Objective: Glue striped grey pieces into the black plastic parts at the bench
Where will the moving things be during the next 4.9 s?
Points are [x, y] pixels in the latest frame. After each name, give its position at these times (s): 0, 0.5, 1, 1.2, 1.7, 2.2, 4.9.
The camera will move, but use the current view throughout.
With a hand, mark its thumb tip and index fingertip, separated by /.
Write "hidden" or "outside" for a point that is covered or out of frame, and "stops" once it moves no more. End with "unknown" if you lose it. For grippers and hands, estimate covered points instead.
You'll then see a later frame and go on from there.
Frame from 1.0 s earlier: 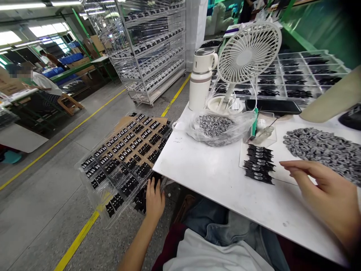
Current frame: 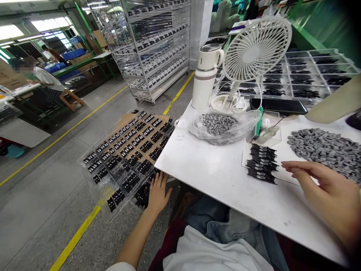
row of black parts with grey inserts: [262, 171] [262, 171] [262, 170] [257, 171] [242, 182] [242, 181] [107, 186]
left hand: [168, 189]/[166, 177] [157, 208]/[148, 196] [177, 209]/[185, 202] [217, 201]/[227, 191] [240, 205]/[258, 170] [251, 202]/[249, 172] [99, 189]/[94, 191]
right hand: [294, 171]/[285, 165] [295, 168]/[285, 163] [270, 173]/[270, 162] [259, 177]/[259, 161] [273, 170]/[262, 164] [282, 166]/[270, 163] [271, 172]/[265, 166]

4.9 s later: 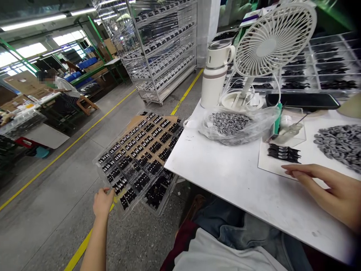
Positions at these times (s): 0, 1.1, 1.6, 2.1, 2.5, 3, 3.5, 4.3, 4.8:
black plastic part: hidden hidden [212, 157] [329, 212] [314, 202] [309, 190] [316, 178] [321, 180] [313, 174]
small striped grey piece: hidden hidden hidden hidden hidden [336, 152] [345, 161] [342, 167] [317, 176]
right hand: [295, 175]/[286, 168] [338, 165]/[321, 160] [279, 156]/[284, 145] [321, 175]/[309, 162] outside [346, 155]/[340, 156] outside/[355, 163] [355, 175]/[345, 168] [326, 179]/[320, 177]

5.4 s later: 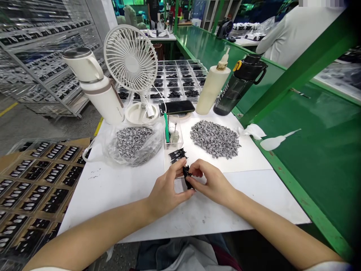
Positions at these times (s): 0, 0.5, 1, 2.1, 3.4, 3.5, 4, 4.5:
black plastic part: [188, 177] [189, 178] [191, 179] [190, 179] [197, 189] [193, 180] [189, 174] [190, 175]
small striped grey piece: [188, 174] [189, 176] [191, 177] [190, 175] [195, 185] hidden hidden hidden
left hand: [194, 192]/[184, 159] [195, 194]/[186, 161] [196, 198]/[187, 162] [195, 197]/[186, 162] [188, 194]/[193, 186] [188, 186]/[187, 175] [187, 176]/[184, 171] [186, 177]/[183, 171]
right hand: [190, 177]/[191, 175] [190, 178]/[193, 175] [191, 181]/[193, 176] [192, 178]/[193, 174] [203, 194]/[195, 186] [200, 187]/[193, 180] [198, 170]/[192, 175] [199, 174]/[192, 178]

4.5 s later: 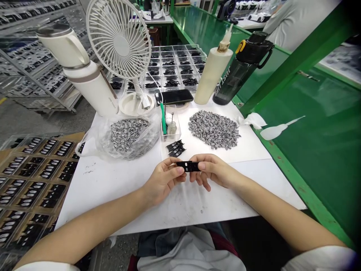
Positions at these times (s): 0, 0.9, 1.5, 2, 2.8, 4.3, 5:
small white glue squeeze bottle: [274, 132] [274, 132] [274, 132] [274, 132] hidden [227, 177] [226, 178]
black plastic part: [188, 166] [189, 171] [189, 174] [189, 173] stops
left hand: [184, 168]/[181, 163] [186, 176]/[183, 168] [187, 179]/[180, 173] [187, 175]/[181, 169] [185, 171]/[179, 167] [187, 172]/[181, 168] [188, 173]/[182, 168]
right hand: [197, 165]/[190, 169] [198, 169]/[190, 172] [197, 175]/[189, 170] [252, 144]/[247, 140] unknown

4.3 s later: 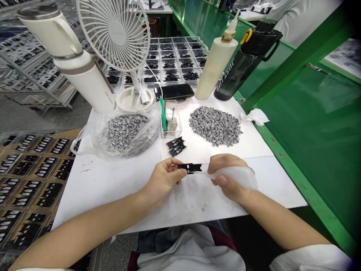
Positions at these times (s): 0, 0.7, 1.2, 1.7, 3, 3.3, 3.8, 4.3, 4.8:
small white glue squeeze bottle: [234, 177] [233, 178] [236, 178] [322, 122] [277, 126] stops
thin metal pick tool: [173, 116] [173, 116] [173, 116] hidden [207, 96] [223, 160] [212, 160] [194, 112] [184, 115]
black plastic part: [190, 168] [190, 169] [191, 168] [190, 167] [188, 165] [188, 165] [189, 166] [190, 167] [195, 174]
left hand: [189, 170]/[183, 166] [189, 171]/[183, 166] [189, 171]/[183, 166] [187, 170]/[181, 165] [184, 168]/[179, 163] [185, 168]/[180, 164] [186, 169]/[180, 164] [186, 170]/[181, 164] [193, 178]/[186, 171]
right hand: [216, 176]/[209, 176] [213, 176]/[210, 177] [215, 176]/[213, 178] [289, 127]/[319, 105] [206, 101]/[197, 101] [235, 158]/[223, 158] [221, 155]/[211, 156] [204, 106]/[195, 108] [145, 113]/[143, 112]

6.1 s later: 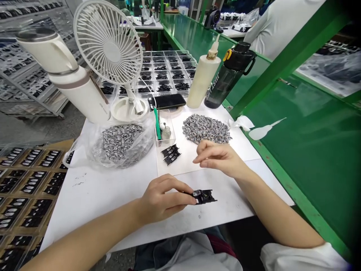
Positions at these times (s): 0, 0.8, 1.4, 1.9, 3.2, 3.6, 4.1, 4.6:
black plastic part: [202, 196] [195, 188] [195, 195] [185, 180] [189, 183] [181, 173] [181, 175] [182, 176]
small striped grey piece: [196, 161] [194, 183] [194, 192] hidden hidden hidden hidden hidden
left hand: [186, 201]/[197, 202] [184, 192]/[189, 185] [185, 196]/[190, 193] [183, 182]/[180, 178] [185, 184]/[182, 180] [180, 175]/[176, 173] [181, 177]/[178, 174] [181, 178]/[179, 175]
right hand: [199, 164]/[195, 162] [198, 181]/[195, 182] [195, 187]/[192, 190] [193, 180]/[185, 175] [189, 172]/[186, 178] [189, 175]/[181, 167] [190, 177]/[182, 170] [192, 180]/[184, 172]

